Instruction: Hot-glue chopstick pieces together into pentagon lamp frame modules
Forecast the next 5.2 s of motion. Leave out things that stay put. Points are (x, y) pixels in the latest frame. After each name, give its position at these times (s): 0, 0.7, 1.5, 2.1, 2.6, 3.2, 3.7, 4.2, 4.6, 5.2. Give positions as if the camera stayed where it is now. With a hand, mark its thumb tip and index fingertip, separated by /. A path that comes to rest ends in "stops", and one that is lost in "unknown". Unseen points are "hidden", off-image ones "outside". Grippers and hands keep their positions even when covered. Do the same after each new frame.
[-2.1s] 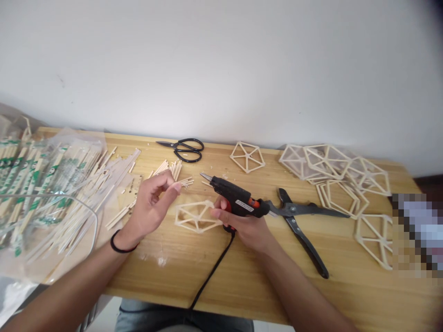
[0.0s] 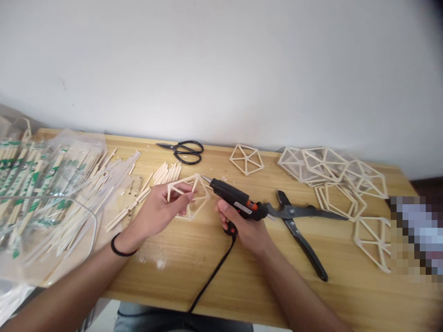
black hot glue gun: (235, 200) (237, 201) (237, 200) (234, 203) (242, 198) (237, 205) (237, 207) (243, 209) (238, 208) (236, 208)
pentagon chopstick frame: (189, 196) (190, 201) (190, 201) (189, 202) (190, 195) (181, 185) stops
left hand: (196, 195)/(192, 202) (196, 200)/(194, 201) (195, 198)/(194, 203) (195, 199)/(196, 205) (194, 196)/(195, 204) (181, 186)/(191, 182) (179, 186)/(191, 180) (176, 184)/(187, 179) (177, 185)/(188, 181) (177, 186)/(190, 182)
right hand: (217, 201)/(220, 218) (219, 205)/(216, 216) (220, 203)/(216, 217) (216, 210)/(216, 222) (224, 201)/(219, 216) (215, 207)/(217, 215) (214, 209)/(219, 219) (216, 208)/(222, 217) (213, 210)/(221, 220) (213, 209)/(218, 217)

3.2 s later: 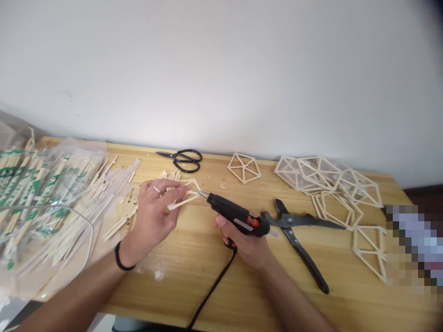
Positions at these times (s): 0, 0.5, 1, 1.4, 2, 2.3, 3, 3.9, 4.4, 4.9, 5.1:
black hot glue gun: (235, 214) (235, 216) (241, 218) (237, 217) (235, 217) (234, 217) (235, 218) (237, 214) (237, 210) (247, 195) (252, 195)
pentagon chopstick frame: (180, 194) (179, 193) (178, 191) (179, 193) (179, 194) (179, 193) (179, 194) (181, 194) (181, 195) (193, 192) (204, 205)
left hand: (181, 194)/(190, 190) (178, 194)/(190, 189) (175, 193)/(186, 188) (176, 194)/(187, 190) (177, 195)/(189, 190) (177, 195)/(191, 190) (179, 195)/(191, 190) (179, 195)/(191, 191) (176, 197)/(193, 192) (189, 204)/(207, 195) (193, 218)/(219, 211)
right hand: (213, 216)/(216, 224) (213, 218)/(218, 228) (215, 217)/(220, 226) (212, 219)/(219, 229) (212, 218)/(216, 226) (211, 218)/(216, 226) (211, 219)/(217, 227) (212, 217)/(219, 227) (219, 215)/(220, 227) (229, 197)/(222, 200) (232, 199)/(226, 203)

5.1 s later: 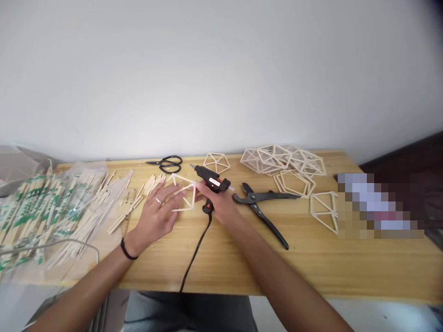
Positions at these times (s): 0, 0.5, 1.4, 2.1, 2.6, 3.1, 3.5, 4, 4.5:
black hot glue gun: (212, 180) (209, 183) (198, 207) (219, 230) (214, 232) (212, 216) (219, 191) (228, 174) (218, 182)
pentagon chopstick frame: (179, 192) (176, 201) (169, 236) (188, 247) (161, 226) (164, 220) (175, 198) (189, 183) (185, 190)
left hand: (174, 204)/(188, 194) (161, 215)/(161, 200) (156, 232)/(157, 236) (166, 247)/(175, 237) (161, 246)/(163, 251) (172, 245)/(172, 240) (176, 224)/(179, 235) (165, 186)/(174, 189) (189, 191)/(187, 195)
right hand: (195, 183)/(197, 190) (189, 195)/(199, 193) (179, 227)/(190, 218) (200, 233)/(205, 230) (197, 229)/(201, 232) (185, 220)/(195, 220) (192, 195)/(204, 197) (206, 177)/(213, 180) (197, 184)/(204, 190)

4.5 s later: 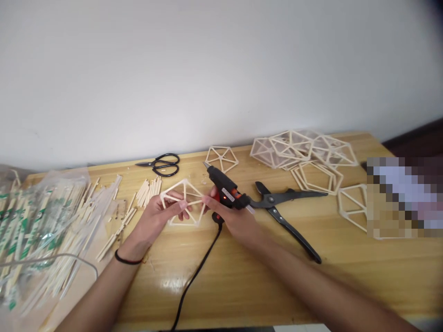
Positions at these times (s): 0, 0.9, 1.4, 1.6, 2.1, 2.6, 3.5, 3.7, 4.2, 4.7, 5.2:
black hot glue gun: (227, 189) (235, 194) (238, 197) (238, 195) (222, 213) (220, 212) (223, 205) stops
pentagon chopstick frame: (184, 203) (191, 205) (191, 206) (180, 194) (164, 186) (162, 186) (167, 185) stops
left hand: (189, 203)/(187, 207) (174, 192)/(174, 202) (196, 214)/(197, 209) (188, 200)/(189, 204) (174, 188)/(174, 195) (171, 189)/(171, 193) (171, 185)/(174, 192) stops
right hand: (200, 195)/(209, 199) (209, 199)/(219, 203) (209, 200)/(220, 205) (214, 195)/(218, 201) (205, 214)/(220, 228) (203, 215)/(217, 226) unknown

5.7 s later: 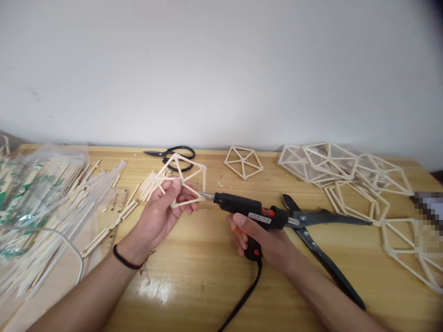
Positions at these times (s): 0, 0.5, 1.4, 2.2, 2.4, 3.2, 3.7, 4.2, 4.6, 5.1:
right hand: (232, 214)/(243, 240) (231, 215)/(244, 244) (231, 217)/(243, 245) (231, 217)/(241, 245) (230, 217)/(241, 246) (229, 217)/(241, 247) (230, 219)/(243, 244) (230, 219)/(244, 248) (227, 222)/(246, 250) (227, 222)/(244, 250)

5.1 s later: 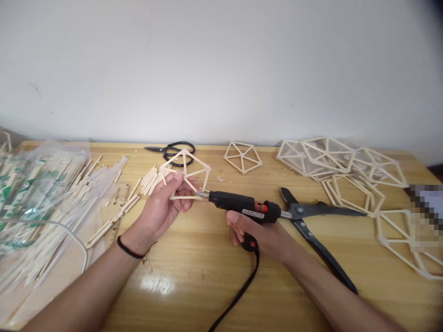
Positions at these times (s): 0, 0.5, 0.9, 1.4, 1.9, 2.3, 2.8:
pentagon chopstick frame: (186, 177) (185, 177) (185, 176) (184, 177) (176, 170) (181, 171) (181, 171)
right hand: (226, 212)/(243, 239) (225, 213)/(243, 239) (225, 213)/(242, 239) (222, 214)/(241, 240) (233, 208)/(242, 233) (234, 204)/(235, 227) (230, 208)/(237, 229)

